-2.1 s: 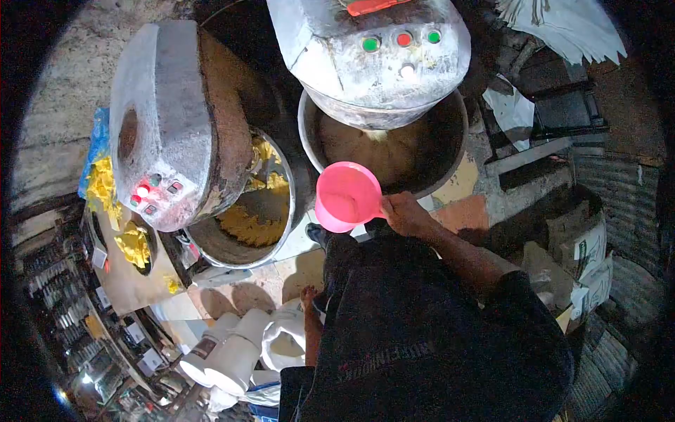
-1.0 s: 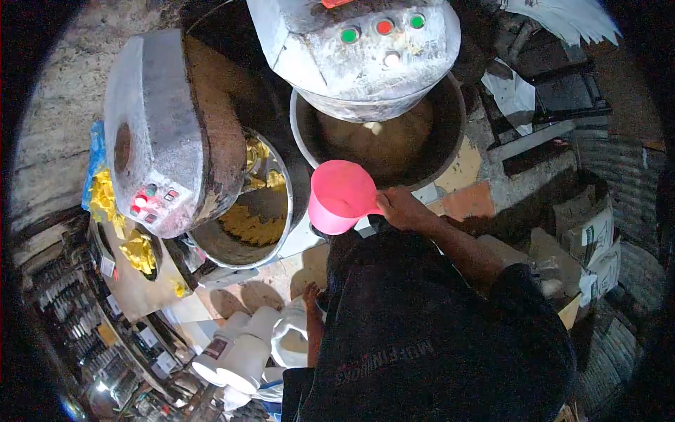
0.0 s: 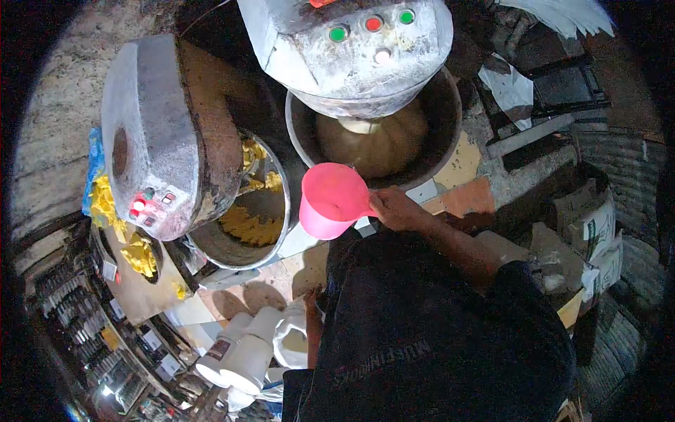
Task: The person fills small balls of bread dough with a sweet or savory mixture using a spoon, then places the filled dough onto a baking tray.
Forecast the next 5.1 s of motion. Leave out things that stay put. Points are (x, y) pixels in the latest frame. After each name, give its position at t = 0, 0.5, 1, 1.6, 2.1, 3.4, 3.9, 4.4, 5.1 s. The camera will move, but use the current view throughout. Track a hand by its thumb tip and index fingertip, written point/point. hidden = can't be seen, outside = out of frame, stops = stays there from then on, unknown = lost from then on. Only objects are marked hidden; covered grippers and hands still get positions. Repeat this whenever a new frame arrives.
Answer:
pink plastic scoop: (334, 199) (332, 201) (328, 202) (327, 203) (325, 204) (163, 166) (96, 171) (112, 124) hidden
right hand: (367, 198)/(363, 201) (368, 203)/(368, 206) (363, 202)/(361, 206) (362, 201)/(362, 207) (359, 203)/(366, 212) (154, 186)/(188, 182) (88, 169)/(100, 173) (85, 123)/(90, 96) (79, 317)/(78, 315)

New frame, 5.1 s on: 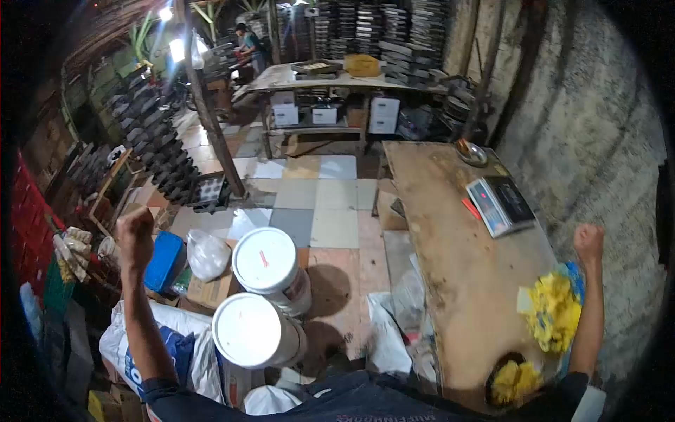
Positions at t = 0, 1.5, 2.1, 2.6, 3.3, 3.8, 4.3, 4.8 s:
dough ball: hidden hidden hidden (321, 62) (319, 61) (359, 57) (359, 65) (344, 62)
left hand: (148, 221)/(143, 228) (290, 170)/(292, 171) (331, 81)/(331, 81) (342, 67)/(341, 67) (320, 62)/(318, 60) (358, 55)/(358, 55) (358, 62)/(360, 64) (341, 60)/(344, 62)
right hand: (581, 227)/(585, 234) (339, 71)/(340, 70) (375, 74)/(379, 75) (389, 86)/(393, 87) (351, 64)/(353, 65) (357, 53)/(360, 51) (364, 62)/(363, 64) (359, 78)/(359, 78)

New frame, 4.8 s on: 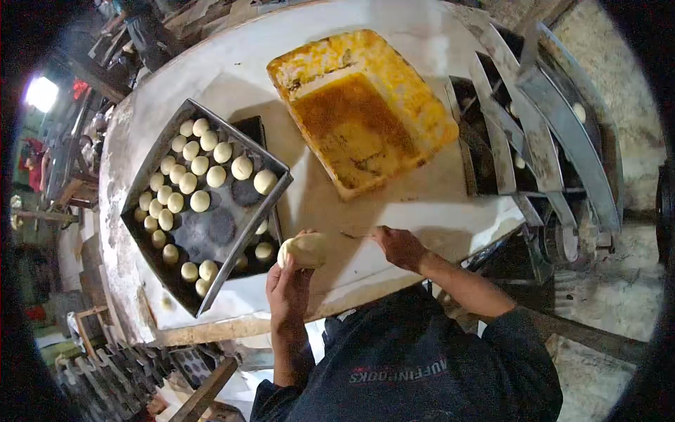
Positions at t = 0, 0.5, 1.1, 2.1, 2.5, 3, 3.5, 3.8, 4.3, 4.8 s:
metal spoon: (364, 237) (382, 113) (357, 117) (372, 232) stops
dough ball: (304, 251) (287, 216) (274, 199) (358, 283) (427, 406) outside outside (359, 386) (631, 180) (597, 143)
left hand: (286, 256)/(301, 239) (274, 217)/(283, 200) (264, 205)/(269, 187) (350, 290)/(345, 263) (423, 410)/(408, 377) outside/(349, 415) outside (402, 341)/(387, 350) (573, 259)/(580, 221) (494, 253)/(491, 235)
right hand: (380, 244)/(377, 234) (391, 118)/(390, 116) (368, 116)/(366, 125) (387, 278)/(377, 269) (445, 398)/(452, 394) outside outside (427, 362)/(422, 350) (640, 174)/(629, 169) (619, 146)/(624, 125)

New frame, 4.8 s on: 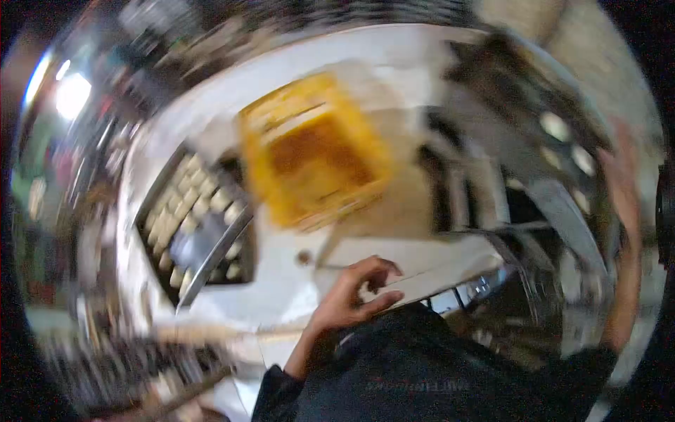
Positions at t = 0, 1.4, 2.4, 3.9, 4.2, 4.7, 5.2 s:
metal spoon: (325, 264) (325, 264) (290, 168) (311, 246) (319, 255) stops
dough ball: (189, 224) (396, 320) (267, 262) (276, 269) (289, 276) (323, 331) (308, 351)
left hand: (399, 295)/(395, 276) (422, 376)/(411, 336) (229, 254)/(241, 242) (243, 267)/(253, 257) (248, 292)/(261, 271) (343, 394)/(316, 354) (312, 395)/(264, 392)
right hand: (605, 154)/(611, 124) (423, 355)/(417, 346) (299, 178)/(294, 172) (326, 260)/(310, 243) (296, 282)/(295, 270) (362, 386)/(360, 383) (295, 418)/(290, 407)

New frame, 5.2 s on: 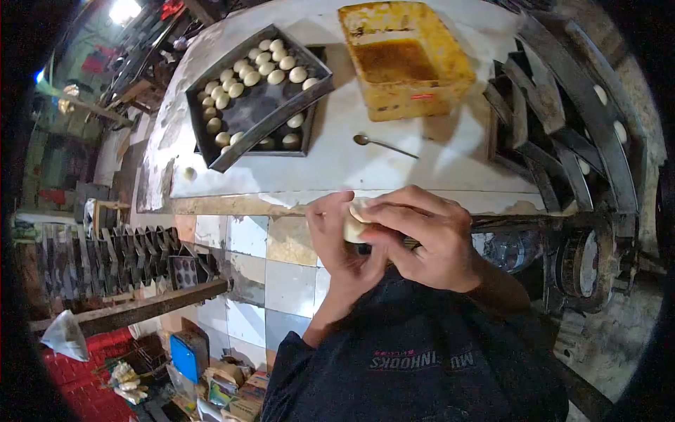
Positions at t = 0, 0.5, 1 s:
dough ball: (358, 220) (297, 160) (554, 150)
left hand: (386, 226)/(343, 183) (317, 185)/(250, 132) (558, 171)/(548, 158)
right hand: (366, 241)/(371, 212) (322, 189)/(314, 167) (581, 161)/(583, 132)

